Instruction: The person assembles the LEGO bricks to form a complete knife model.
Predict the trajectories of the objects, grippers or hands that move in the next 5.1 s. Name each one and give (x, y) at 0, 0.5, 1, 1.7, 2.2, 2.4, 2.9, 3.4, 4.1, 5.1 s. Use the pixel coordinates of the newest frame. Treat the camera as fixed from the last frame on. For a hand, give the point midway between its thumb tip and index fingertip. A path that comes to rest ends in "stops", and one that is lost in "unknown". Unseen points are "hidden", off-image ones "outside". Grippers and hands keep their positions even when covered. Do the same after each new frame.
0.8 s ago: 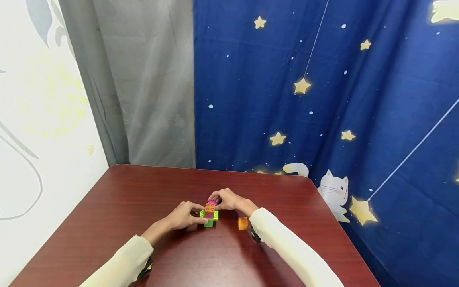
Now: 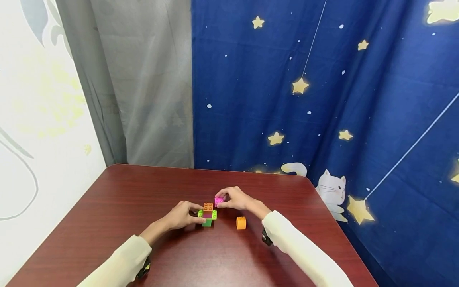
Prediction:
pink LEGO brick: (219, 202) (219, 201) (219, 200) (218, 199) (218, 198) (215, 198) (212, 199) (209, 200) stops
right hand: (212, 203) (212, 203) (213, 202) (211, 201) (211, 200) (207, 201) (205, 201) (202, 203) (200, 206) (201, 207)

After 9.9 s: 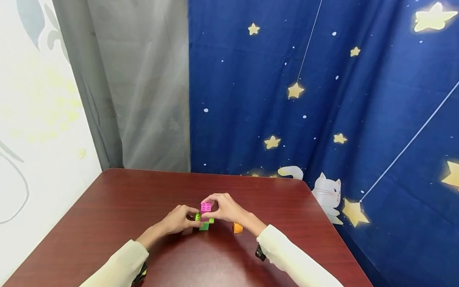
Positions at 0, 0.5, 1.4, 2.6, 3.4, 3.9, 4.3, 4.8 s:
right hand: (198, 212) (198, 212) (201, 211) (216, 213) (227, 219) (230, 225) (230, 227) (230, 228)

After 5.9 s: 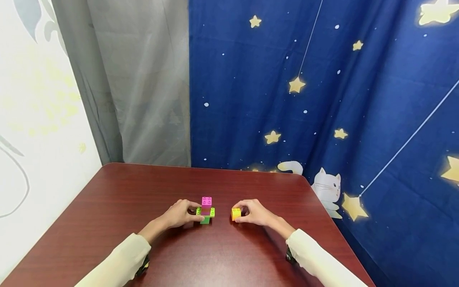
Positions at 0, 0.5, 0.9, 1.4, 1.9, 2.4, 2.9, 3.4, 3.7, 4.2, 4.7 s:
yellow LEGO brick: (236, 214) (232, 206) (229, 200) (224, 192) (220, 188) (213, 192) (209, 195) stops
right hand: (230, 217) (226, 208) (222, 202) (218, 195) (214, 191) (206, 194) (203, 198) stops

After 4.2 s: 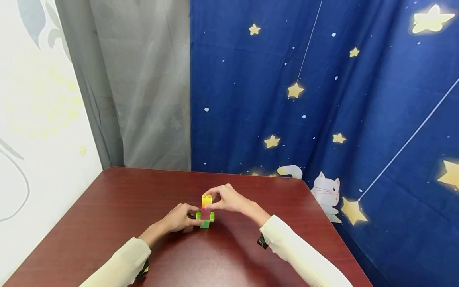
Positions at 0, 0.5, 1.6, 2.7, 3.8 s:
yellow LEGO brick: (207, 201) (207, 201) (207, 201) (211, 201) (211, 209)
LEGO knife assembly with green handle and lime guard: (205, 218) (206, 218) (205, 219) (208, 225) (209, 232)
left hand: (199, 218) (200, 219) (199, 219) (202, 209) (203, 218)
right hand: (200, 204) (201, 205) (200, 204) (208, 202) (209, 213)

